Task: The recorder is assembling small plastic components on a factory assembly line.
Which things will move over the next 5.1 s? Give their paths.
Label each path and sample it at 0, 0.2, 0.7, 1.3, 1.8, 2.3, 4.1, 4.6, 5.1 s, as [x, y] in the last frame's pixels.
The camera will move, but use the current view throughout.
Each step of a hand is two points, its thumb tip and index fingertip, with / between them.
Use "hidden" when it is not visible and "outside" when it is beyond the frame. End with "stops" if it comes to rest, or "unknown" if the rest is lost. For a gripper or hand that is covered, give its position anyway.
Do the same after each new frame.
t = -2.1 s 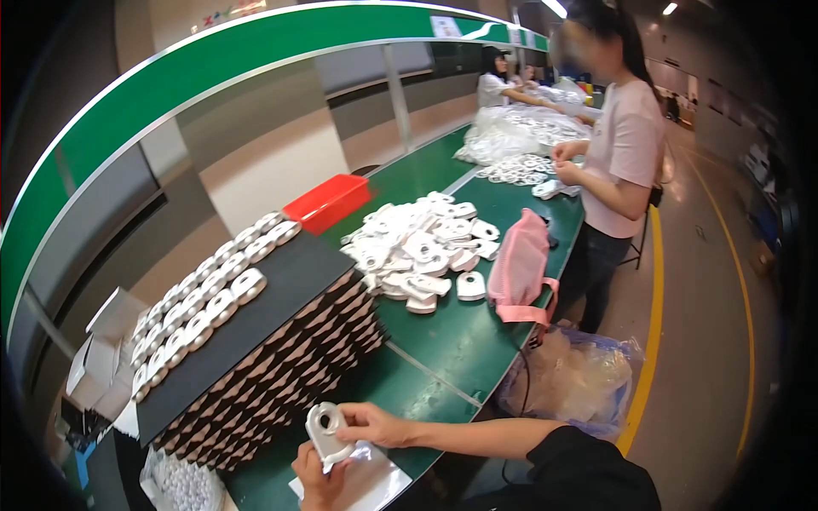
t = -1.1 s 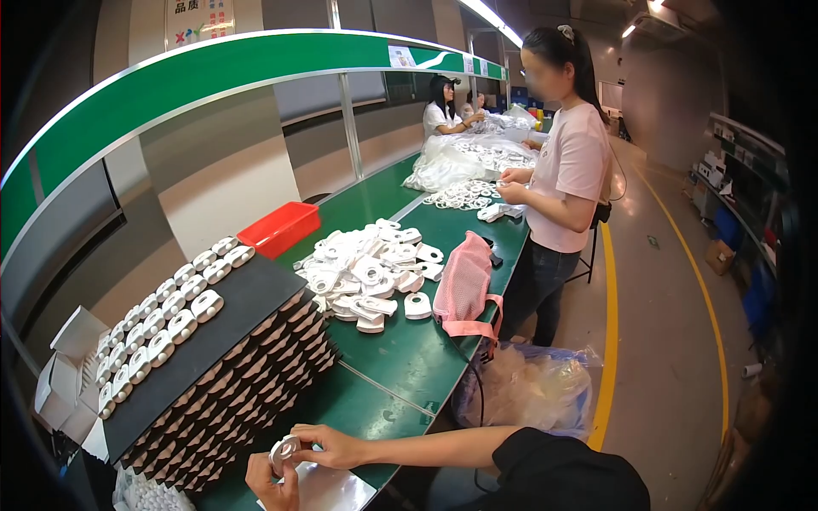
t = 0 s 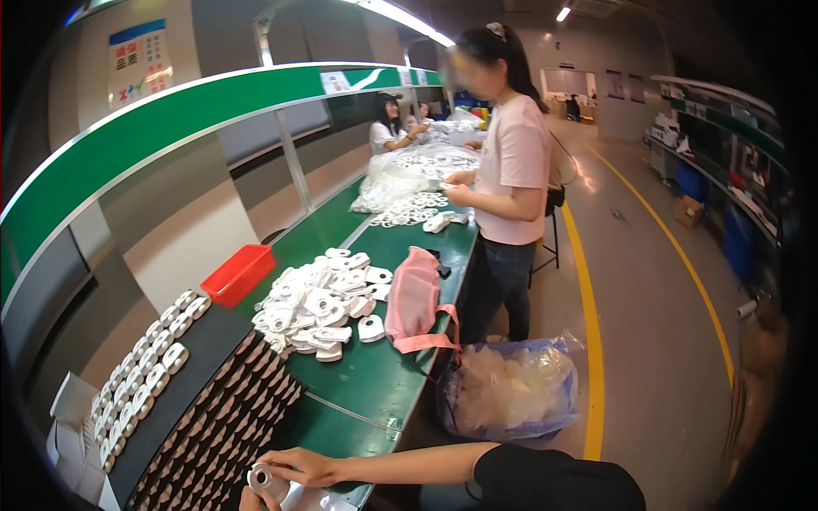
white plastic housing with round hole: [267, 482] [264, 481] [266, 474] [277, 483] [282, 494] [294, 498] [298, 502] [300, 502] [259, 418]
left hand: [264, 491]/[261, 479] [263, 490]/[258, 477] [251, 492]/[251, 484] [260, 501]/[255, 490] [266, 500]/[270, 499] [280, 505]/[283, 510] [282, 507]/outside [285, 507]/outside [273, 504]/[285, 506]
right hand: [275, 474]/[265, 469] [271, 472]/[259, 463] [275, 467]/[262, 457] [288, 474]/[271, 463] [291, 483]/[274, 473] [292, 483]/[277, 477] [290, 488]/[283, 484] [292, 488]/[283, 484] [285, 400]/[277, 387]

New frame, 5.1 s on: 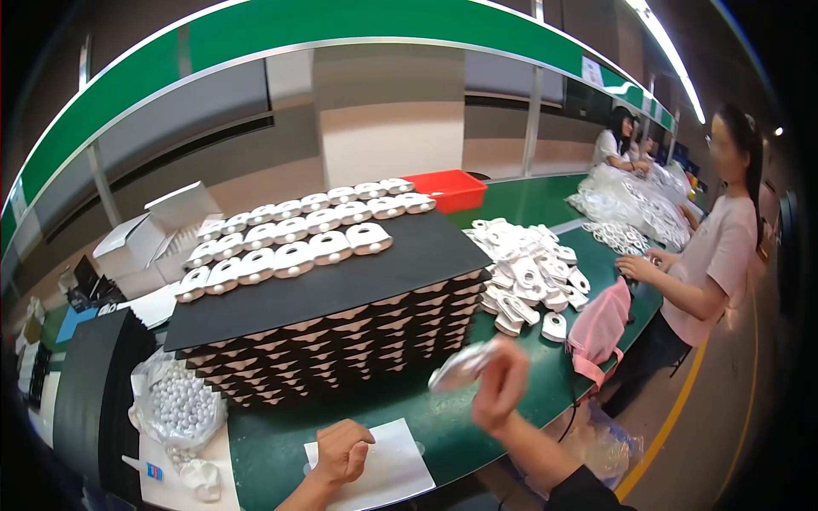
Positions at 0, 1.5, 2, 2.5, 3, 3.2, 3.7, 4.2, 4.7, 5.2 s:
white plastic housing with round hole: [461, 367] [409, 230] stops
white plastic housing with round hole: hidden [508, 345] [517, 358] [530, 351] [520, 353] [524, 355] [521, 355] [520, 356] [522, 356] [524, 345]
handful of small white plastic balls: hidden hidden hidden hidden hidden hidden hidden [187, 389] [162, 377] [215, 420]
left hand: [369, 441]/[370, 444] [379, 440]/[375, 449] [380, 441]/[375, 449] outside outside [179, 393]/[175, 385] [192, 387]/[183, 386] [201, 382]/[193, 383] [149, 355]/[160, 365] [206, 400]/[217, 393]
right hand: [494, 360]/[496, 343] [508, 358]/[519, 354] [508, 364]/[527, 357] [534, 356]/[548, 341] [525, 359]/[529, 353] [526, 360]/[528, 351] [524, 360]/[526, 352] [523, 361]/[526, 354] [523, 363]/[528, 357] [529, 354]/[527, 352]

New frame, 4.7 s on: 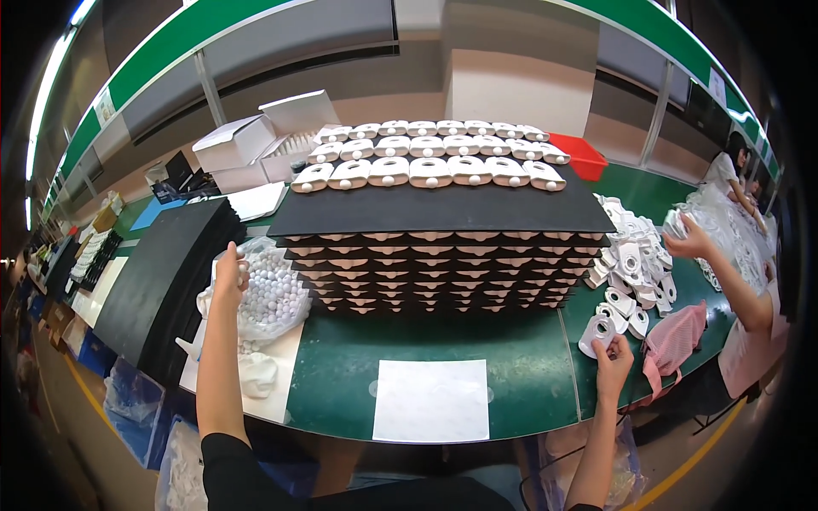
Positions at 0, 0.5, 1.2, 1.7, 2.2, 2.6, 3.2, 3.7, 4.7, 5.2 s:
white plastic housing with round hole: [597, 336] [604, 324] [446, 380] [444, 385] [507, 343] [495, 357] [497, 325] [493, 324] [472, 341] [466, 337]
handful of small white plastic balls: [240, 268] [290, 317] [429, 333] [427, 332] [436, 333] [432, 333] [437, 332] [436, 336] [430, 355] [424, 352]
left hand: [232, 245]/[241, 256] [288, 294]/[301, 290] [441, 314]/[454, 304] [442, 318]/[452, 310] [450, 330]/[459, 315] [444, 325]/[452, 321] [453, 327]/[460, 319] [459, 339]/[459, 334] [457, 383]/[431, 365] [453, 367]/[432, 360]
right hand: [596, 343]/[602, 339] [606, 335]/[605, 332] [460, 383]/[461, 376] [460, 388]/[460, 377] [508, 352]/[504, 342] [498, 361]/[510, 354] [493, 334]/[499, 324] [492, 331]/[493, 317] [476, 354]/[474, 336] [473, 347]/[473, 333]

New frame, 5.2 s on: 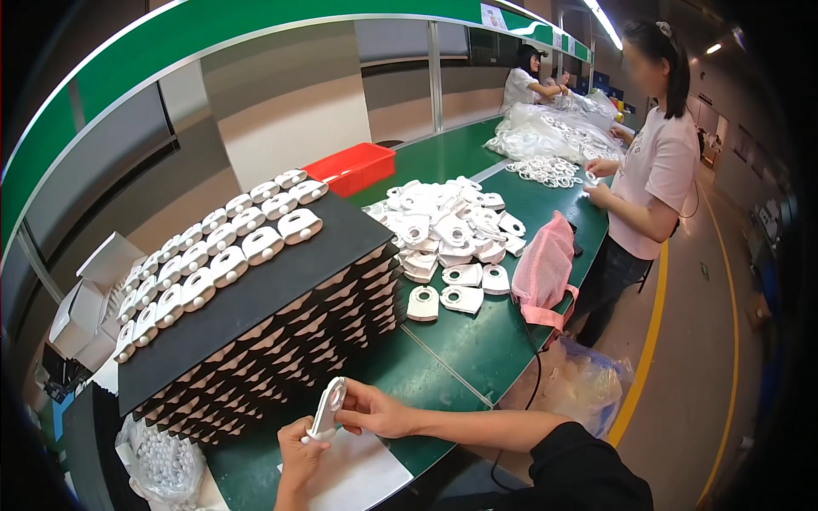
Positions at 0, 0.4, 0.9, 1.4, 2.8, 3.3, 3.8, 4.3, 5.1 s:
white plastic housing with round hole: [329, 409] [327, 408] [326, 405] [327, 404] [326, 395] [325, 394] [321, 393] [322, 398] [352, 201]
left hand: [338, 439]/[321, 439] [337, 441]/[323, 438] [333, 438]/[319, 439] [331, 435]/[315, 435] [322, 429]/[318, 420] [316, 430]/[314, 419] [312, 421]/[302, 398] [275, 410]/[293, 414] [280, 401]/[305, 412]
right hand: [337, 417]/[328, 405] [338, 416]/[328, 404] [337, 414]/[325, 399] [336, 413]/[325, 398] [336, 406]/[318, 393] [334, 403]/[318, 382] [334, 402]/[324, 386] [338, 404]/[327, 389] [358, 186]/[356, 179]

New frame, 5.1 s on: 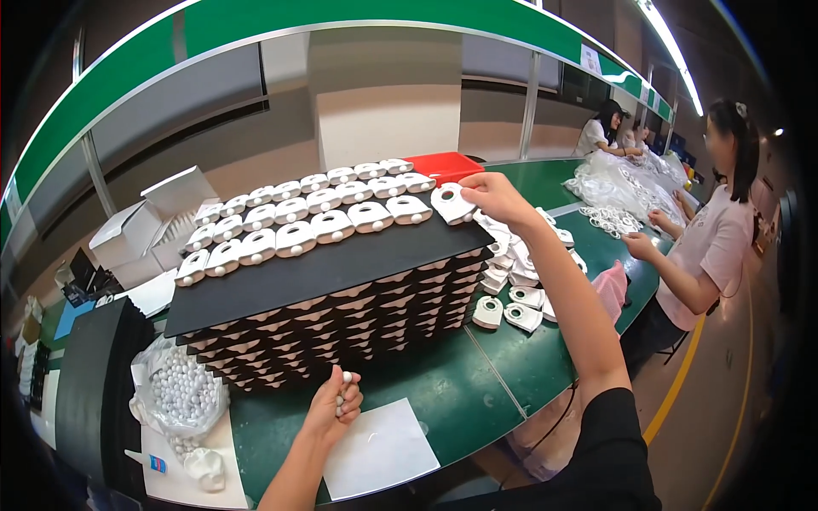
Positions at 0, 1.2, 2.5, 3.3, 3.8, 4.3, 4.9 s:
white plastic housing with round hole: [487, 312] [487, 312] [484, 311] [490, 338] [489, 335] [490, 334] [485, 344]
left hand: [335, 366]/[356, 382] [338, 366]/[363, 381] [345, 377]/[349, 383] [335, 369]/[344, 390] [347, 386]/[347, 373] [334, 375]/[340, 368] [336, 377]/[343, 375]
right hand: [464, 191]/[462, 185] [443, 220]/[433, 205] [481, 329]/[486, 318] [489, 340]/[499, 329] [490, 340]/[494, 332] [482, 345]/[489, 347] [485, 344]/[499, 337]

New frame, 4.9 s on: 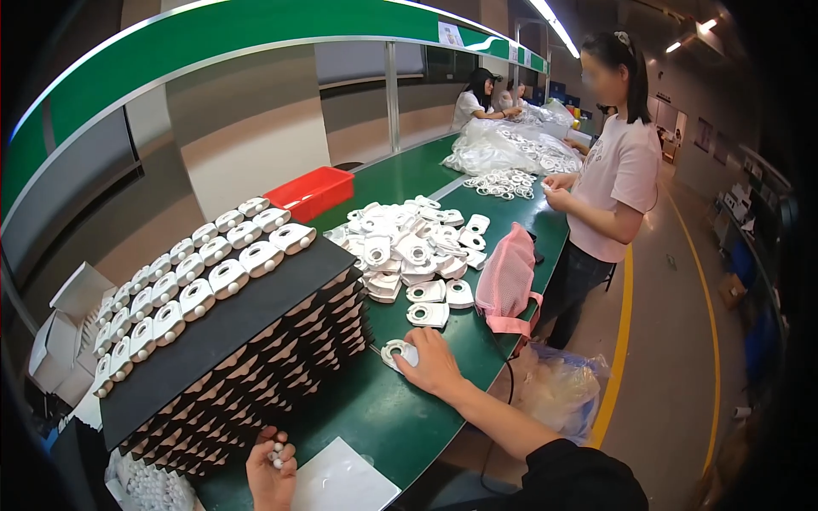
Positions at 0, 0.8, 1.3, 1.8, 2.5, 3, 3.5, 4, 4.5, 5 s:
white plastic housing with round hole: [399, 355] [396, 346] [384, 354] [378, 359] [383, 357] [360, 396] [320, 473] [320, 479] [325, 438] [324, 457]
handful of small white plastic balls: [277, 456] [269, 458] [273, 454] [271, 446] [270, 440] [280, 432] [268, 430] [270, 429] [279, 439] [284, 445]
left hand: [266, 438]/[271, 434] [248, 433]/[267, 455] [261, 433]/[271, 424] [259, 431]/[269, 432] [260, 432]/[263, 426] [278, 431]/[281, 423] [268, 433]/[266, 419] [267, 432]/[267, 416] [270, 429]/[285, 423] [296, 439]/[293, 422]
right hand: [398, 356]/[411, 344] [400, 346]/[405, 330] [389, 360]/[399, 349] [389, 361]/[389, 351] [391, 357]/[389, 349] [385, 391]/[378, 384] [343, 464]/[336, 457] [346, 465]/[337, 458] [343, 437]/[336, 431] [353, 439]/[351, 440]

